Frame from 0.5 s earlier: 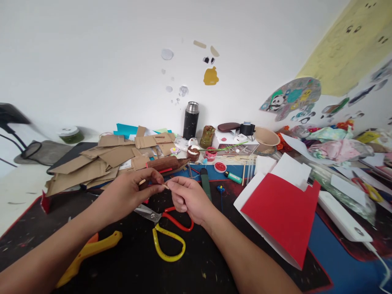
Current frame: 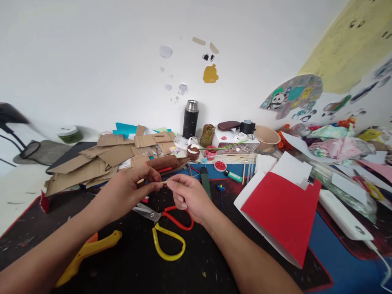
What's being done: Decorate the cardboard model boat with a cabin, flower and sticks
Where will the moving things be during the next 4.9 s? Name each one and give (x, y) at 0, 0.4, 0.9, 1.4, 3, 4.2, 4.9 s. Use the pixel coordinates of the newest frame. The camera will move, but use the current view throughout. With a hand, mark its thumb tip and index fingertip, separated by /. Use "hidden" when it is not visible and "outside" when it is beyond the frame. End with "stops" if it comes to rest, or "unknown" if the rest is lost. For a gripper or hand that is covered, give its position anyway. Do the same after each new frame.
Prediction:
right hand: (166, 181)/(168, 185) (165, 182)/(167, 186) (165, 181)/(167, 184) (164, 181)/(168, 186) (166, 177)/(165, 184) (158, 188)/(163, 189) (159, 184)/(164, 188)

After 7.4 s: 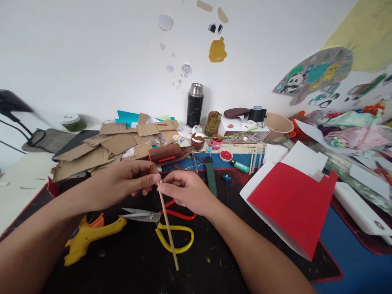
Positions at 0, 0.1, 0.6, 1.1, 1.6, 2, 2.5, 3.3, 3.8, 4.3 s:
long wooden stick: (168, 227) (169, 226) (176, 215) (177, 187) (168, 170) (167, 170) (162, 177) (161, 180) (162, 179) (163, 177)
short wooden stick piece: (160, 183) (159, 183) (158, 178) (162, 173) (165, 168) (165, 168) (160, 175) hidden hidden (161, 176)
left hand: (164, 180)/(150, 191) (163, 183)/(150, 191) (165, 172)/(153, 180) (169, 166)/(158, 178) (174, 173)/(166, 176) (173, 172)/(166, 176) (165, 171)/(157, 183) (163, 182)/(157, 186) (164, 178)/(156, 185) (164, 183)/(165, 176)
right hand: (150, 188)/(162, 191) (148, 190)/(161, 192) (154, 181)/(161, 188) (161, 173)/(164, 178) (165, 170)/(169, 176) (164, 172)/(168, 177) (161, 177)/(163, 182) (158, 182)/(161, 189) (160, 179)/(160, 184) (162, 177)/(164, 183)

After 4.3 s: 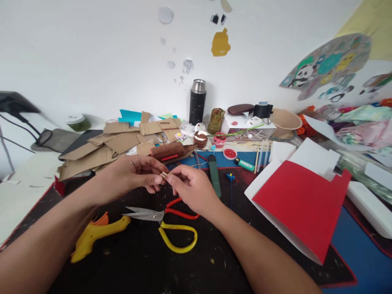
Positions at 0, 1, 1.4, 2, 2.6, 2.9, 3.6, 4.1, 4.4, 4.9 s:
long wooden stick: (165, 176) (167, 173) (166, 173) (173, 181) (182, 190) (151, 122) (152, 125) (154, 127) (153, 124) (147, 112)
red and yellow scissors: (165, 220) (165, 220) (165, 220) (165, 220) (165, 220) (165, 220) (165, 219) (176, 215) (173, 230) (158, 186)
short wooden stick piece: (164, 175) (166, 172) (165, 173) (159, 172) (151, 171) (103, 125) (114, 126) (118, 128) (117, 127) (106, 119)
left hand: (167, 182)/(167, 175) (170, 178)/(163, 176) (169, 178)/(163, 180) (165, 181)/(156, 188) (151, 172)/(140, 179) (112, 129)/(99, 140) (116, 122)/(116, 142) (114, 122)/(119, 143) (114, 121)/(119, 142) (106, 119)/(108, 138)
right hand: (165, 176)/(167, 182) (166, 174)/(168, 180) (166, 175)/(166, 181) (160, 181)/(162, 188) (183, 157)/(182, 164) (173, 168)/(175, 175) (172, 233)/(170, 212) (184, 237)/(179, 216) (175, 255)/(176, 224) (151, 191)/(142, 191)

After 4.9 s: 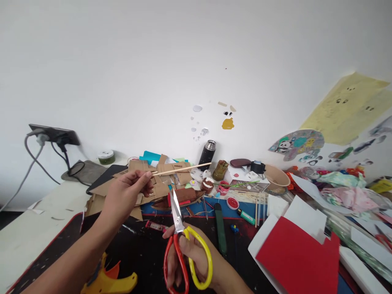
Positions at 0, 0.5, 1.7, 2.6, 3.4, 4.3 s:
long wooden stick: (181, 169) (182, 169) (198, 198) stops
red and yellow scissors: (182, 233) (169, 234) (191, 225) (188, 226) (188, 226) (185, 228)
short wooden stick piece: (154, 172) (155, 172) (177, 195) (177, 197) stops
left hand: (157, 173)/(150, 185) (155, 174)/(150, 185) (175, 197)/(171, 201) (174, 200)/(172, 200) (175, 201)/(173, 202) (175, 202)/(173, 204)
right hand: (180, 237)/(162, 235) (166, 248)/(147, 233) (183, 217)/(169, 228) (180, 218)/(168, 230) (174, 221)/(173, 232) (171, 226)/(173, 233)

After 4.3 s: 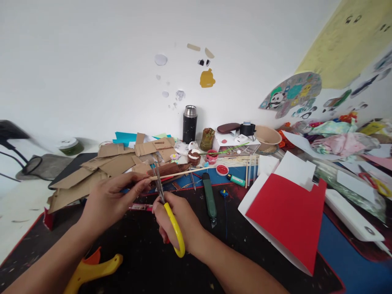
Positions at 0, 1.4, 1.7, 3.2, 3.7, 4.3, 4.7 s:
left hand: (148, 181)/(149, 182) (158, 215)/(157, 221) (155, 206)/(157, 215) (147, 190)/(148, 193) unknown
right hand: (151, 205)/(154, 212) (146, 204)/(155, 210) (147, 204)/(155, 209) (152, 207)/(154, 210) (148, 210)/(150, 215) (138, 218)/(150, 215) (140, 213)/(153, 216)

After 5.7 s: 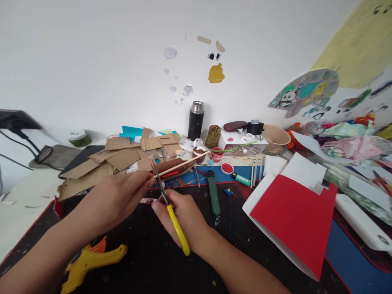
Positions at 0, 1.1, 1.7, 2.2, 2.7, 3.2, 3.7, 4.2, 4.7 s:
long wooden stick: (183, 164) (183, 164) (182, 159) (182, 152) (180, 154) (179, 161) stops
left hand: (150, 181)/(144, 190) (146, 181)/(147, 189) (155, 175)/(144, 194) (149, 170)/(142, 188) (146, 176)/(144, 185) (136, 176)/(140, 187) (132, 186)/(139, 190) (138, 184)/(139, 190) (148, 178)/(143, 191)
right hand: (148, 208)/(160, 212) (151, 208)/(158, 211) (152, 207)/(156, 212) (145, 209)/(154, 212) (134, 222)/(150, 211) (130, 237)/(149, 212) (129, 237)/(150, 214) (137, 214)/(153, 216) (147, 211)/(157, 218)

